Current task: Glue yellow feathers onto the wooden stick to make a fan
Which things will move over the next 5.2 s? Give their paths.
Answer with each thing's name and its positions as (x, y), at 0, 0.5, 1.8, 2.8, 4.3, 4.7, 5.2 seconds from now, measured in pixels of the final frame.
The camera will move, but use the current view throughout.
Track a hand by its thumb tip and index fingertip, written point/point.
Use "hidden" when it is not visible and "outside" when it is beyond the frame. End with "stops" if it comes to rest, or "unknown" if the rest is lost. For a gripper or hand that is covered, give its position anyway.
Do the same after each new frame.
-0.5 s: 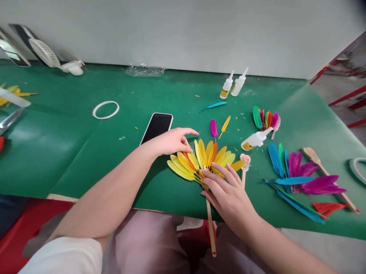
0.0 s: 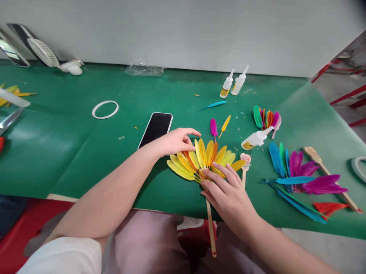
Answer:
left hand: (197, 150)/(202, 137) (196, 147)/(200, 137) (199, 148)/(203, 136) (211, 143)/(213, 132) (210, 142)/(211, 137) stops

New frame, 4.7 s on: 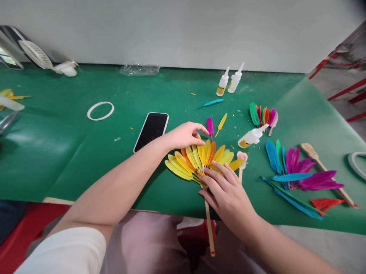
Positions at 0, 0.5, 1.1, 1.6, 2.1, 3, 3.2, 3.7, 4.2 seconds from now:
yellow feather fan with wooden handle: (202, 170) (203, 170) (204, 172) (206, 183) (201, 211) outside (219, 270) (209, 225) (192, 221)
left hand: (206, 144)/(209, 136) (204, 144)/(207, 137) (205, 136)/(206, 131) (212, 239)/(209, 252) outside outside outside outside outside
right hand: (203, 189)/(200, 177) (202, 189)/(199, 179) (210, 191)/(204, 183) (281, 223)/(277, 211) outside/(221, 253) unknown

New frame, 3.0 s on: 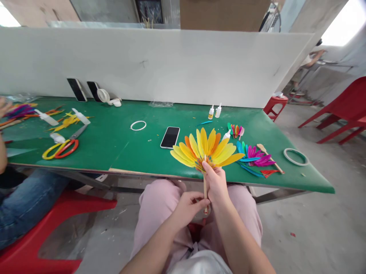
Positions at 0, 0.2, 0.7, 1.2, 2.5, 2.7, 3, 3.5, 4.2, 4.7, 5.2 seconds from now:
yellow feather fan with wooden handle: (205, 157) (203, 157) (201, 155) (195, 153) (197, 158) (195, 160) (194, 160) (196, 160) (203, 158) (209, 168) (210, 167)
left hand: (210, 200)/(211, 205) (208, 196)/(208, 198) (199, 186)/(196, 190) (200, 187)/(194, 193) (189, 168)/(188, 163) (196, 163)/(194, 158) (196, 163)/(194, 159) (197, 163)/(195, 160) (181, 145)/(181, 143) (195, 154)/(194, 155) (195, 153)/(193, 155)
right hand: (203, 162)/(201, 159) (202, 163)/(199, 159) (203, 170)/(203, 170) (200, 171)/(202, 173) (197, 173)/(197, 175) (195, 174)/(195, 176) (194, 175)/(194, 177) (195, 175)/(194, 177) (202, 175)/(202, 170) (205, 171)/(201, 171) (205, 171)/(201, 176)

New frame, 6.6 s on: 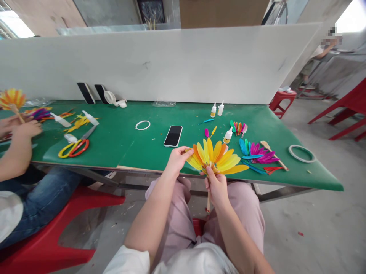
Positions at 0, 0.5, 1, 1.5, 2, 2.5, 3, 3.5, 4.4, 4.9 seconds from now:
yellow feather fan with wooden handle: (211, 163) (211, 163) (212, 162) (212, 160) (211, 160) (210, 161) (207, 159) (202, 162) (207, 166) (205, 165)
left hand: (196, 150)/(194, 151) (196, 149)/(195, 151) (201, 153)/(196, 148) (200, 154)/(195, 145) (203, 159)/(198, 148) (209, 161)/(205, 156) (209, 163)/(205, 157) (203, 161)/(203, 160) (213, 170)/(209, 164) (213, 170)/(208, 164)
right hand: (208, 166)/(204, 170) (208, 166)/(205, 171) (209, 165)/(205, 168) (208, 168)/(206, 170) (208, 167)/(206, 169) (206, 172)/(205, 176) (207, 173)/(205, 174) (221, 167)/(218, 169) (217, 165)/(218, 160) (217, 167)/(217, 164)

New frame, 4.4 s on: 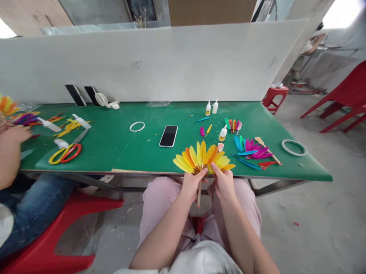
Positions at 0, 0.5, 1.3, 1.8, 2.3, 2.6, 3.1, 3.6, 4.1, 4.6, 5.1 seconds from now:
yellow feather fan with wooden handle: (202, 164) (200, 164) (201, 164) (196, 158) (196, 157) (197, 156) (206, 152) (262, 138) (265, 121) (264, 126) (263, 126)
left hand: (208, 169)/(204, 163) (208, 168)/(203, 163) (207, 172)/(205, 168) (198, 161)/(201, 162) (196, 160)/(201, 162) (201, 164)/(203, 167) (202, 170)/(205, 169) (207, 177)/(209, 188) (215, 189)/(210, 196) (211, 187)/(211, 187) (207, 182)/(208, 191)
right hand: (212, 163)/(212, 159) (212, 165)/(212, 162) (212, 165)/(211, 163) (198, 179)/(197, 183) (197, 179)/(197, 184) (198, 178)/(198, 183) (207, 175)/(205, 178) (251, 166)/(246, 164) (271, 134)/(270, 137) (267, 136)/(270, 136) (273, 155)/(274, 160)

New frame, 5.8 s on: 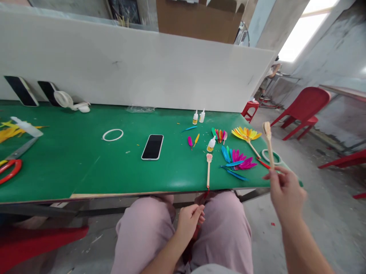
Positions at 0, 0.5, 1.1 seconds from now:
plain wooden stick with red tassel: (271, 152) (184, 164) (181, 162)
wooden stick with pink flower head: (209, 170) (209, 170) (205, 163)
left hand: (202, 205)/(205, 216) (185, 153)/(181, 148) (171, 144)/(163, 138)
right hand: (270, 172)/(272, 167) (197, 180)/(201, 176) (209, 170)/(208, 163)

